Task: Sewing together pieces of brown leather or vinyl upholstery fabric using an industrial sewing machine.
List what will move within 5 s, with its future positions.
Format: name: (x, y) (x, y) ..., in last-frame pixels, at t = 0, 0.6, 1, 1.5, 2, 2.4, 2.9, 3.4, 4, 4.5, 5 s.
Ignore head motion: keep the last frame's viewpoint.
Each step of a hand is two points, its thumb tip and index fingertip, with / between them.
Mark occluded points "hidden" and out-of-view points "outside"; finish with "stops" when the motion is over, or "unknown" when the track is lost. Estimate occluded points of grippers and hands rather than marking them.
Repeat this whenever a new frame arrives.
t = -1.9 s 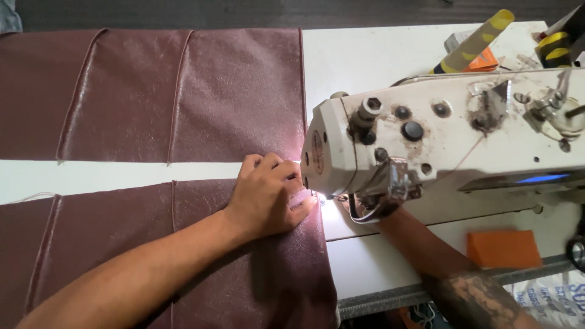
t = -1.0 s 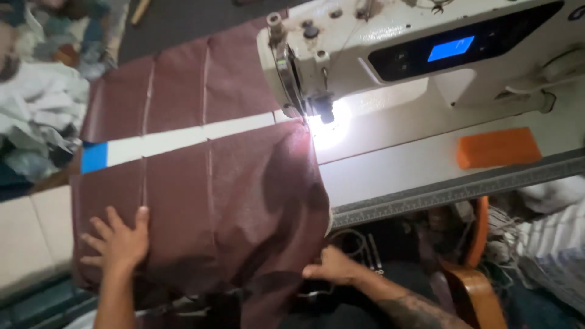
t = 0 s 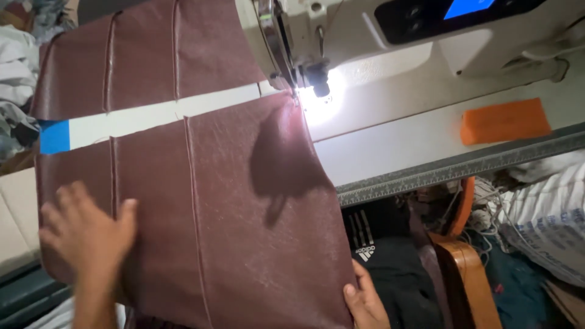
large brown vinyl panel with seams: (197, 219) (187, 209) (186, 208) (182, 208) (185, 208) (188, 204) (188, 205) (184, 207) (193, 215) (182, 211) (182, 198)
left hand: (137, 202)/(85, 191) (330, 261)/(320, 259) (330, 263)/(315, 273) (333, 268)/(314, 278) (332, 267)/(317, 281) (330, 272)/(318, 280) (329, 278)/(314, 286) (315, 270)/(304, 262) (193, 169)/(151, 138) (309, 170)/(297, 115) (310, 188)/(295, 122)
right hand: (346, 287)/(340, 264) (334, 289)/(327, 269) (333, 297)/(324, 281) (329, 306)/(326, 295) (334, 305)/(323, 293) (335, 303)/(323, 293) (348, 276)/(343, 258) (327, 250)/(332, 241) (338, 250)/(336, 244) (336, 257)/(333, 255) (336, 262)/(332, 254)

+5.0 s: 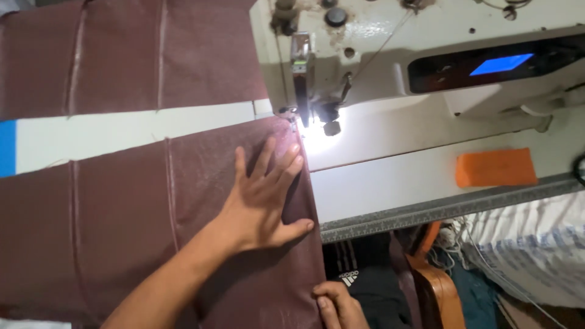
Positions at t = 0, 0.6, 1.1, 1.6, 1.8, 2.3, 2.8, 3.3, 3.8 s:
large brown vinyl panel with seams: (165, 233) (157, 237) (154, 247) (151, 240) (157, 237) (163, 218) (161, 206) (166, 189) (170, 170)
left hand: (309, 230)/(297, 161) (311, 235)/(302, 182) (313, 236)/(281, 160) (309, 201)/(297, 145) (308, 214)/(297, 154) (301, 214)/(292, 150) (297, 210)/(291, 147) (297, 187)/(286, 127) (297, 169)/(284, 109)
right hand: (324, 300)/(321, 292) (348, 186)/(345, 164) (307, 181)/(297, 156) (317, 255)/(308, 226) (321, 259)/(309, 231) (321, 260)/(309, 234) (319, 252)/(310, 230) (313, 236)/(306, 215) (308, 217)/(303, 193)

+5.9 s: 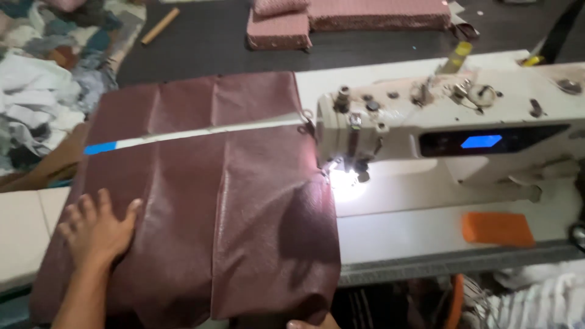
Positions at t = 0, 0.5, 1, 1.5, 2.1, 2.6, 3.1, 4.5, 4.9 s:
large brown vinyl panel with seams: (197, 228) (202, 214) (207, 251) (223, 234) (213, 249) (223, 250) (229, 250) (213, 245) (214, 247)
narrow brown vinyl strip with seams: (194, 105) (225, 75) (263, 106) stops
left hand: (136, 203)/(99, 191) (219, 130)/(196, 112) (122, 225)/(92, 206) (212, 259)/(191, 222) (286, 308)/(276, 290) outside outside (246, 236)/(225, 200) (336, 282)/(329, 233)

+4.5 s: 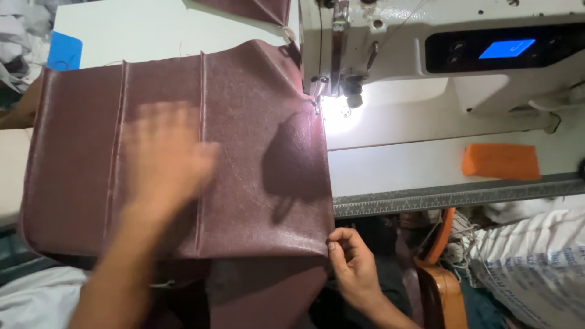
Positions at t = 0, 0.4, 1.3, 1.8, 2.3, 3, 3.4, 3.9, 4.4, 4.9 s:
large brown vinyl panel with seams: (187, 164) (185, 166) (165, 175) (179, 155) (176, 142) (177, 122) (181, 109) (185, 92) (193, 79) (167, 103)
left hand: (220, 154)/(192, 112) (322, 205)/(317, 152) (298, 199)/(297, 183) (316, 183)/(310, 119) (313, 177)/(305, 111) (310, 157)/(302, 87) (310, 146)/(302, 80) (314, 125)/(301, 61) (309, 115)/(313, 56) (304, 110)/(307, 52)
right hand: (330, 246)/(329, 240) (334, 251)/(333, 245) (321, 221)/(315, 193) (319, 234)/(315, 205) (317, 226)/(315, 202) (313, 211)/(313, 188) (312, 198)/(312, 174) (307, 180)/(308, 153) (307, 163)/(308, 138) (304, 160)/(305, 133)

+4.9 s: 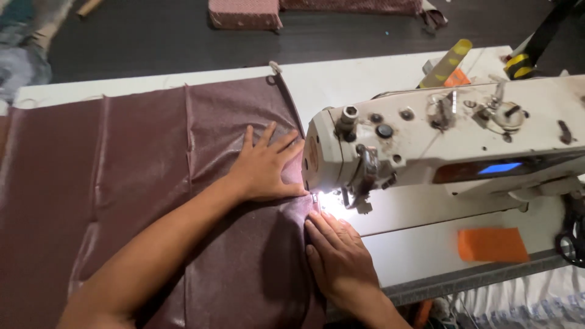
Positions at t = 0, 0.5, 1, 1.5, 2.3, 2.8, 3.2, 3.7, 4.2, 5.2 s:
large brown vinyl panel with seams: (165, 201) (147, 208) (151, 219) (148, 233) (151, 258) (167, 281) (167, 285) (161, 294) (172, 301) (175, 299)
left hand: (303, 195)/(299, 139) (99, 131)/(47, 125) (105, 126)/(63, 112) (20, 244)/outside (11, 236)/outside outside outside outside outside outside
right hand: (310, 248)/(309, 220) (299, 253)/(299, 224) (320, 264)/(318, 243) outside outside outside outside outside outside outside

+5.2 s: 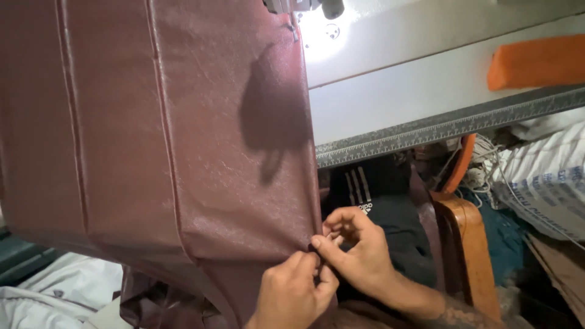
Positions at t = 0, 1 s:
left hand: (327, 265)/(318, 266) (82, 158)/(24, 145)
right hand: (320, 240)/(329, 222) (337, 241)/(337, 234)

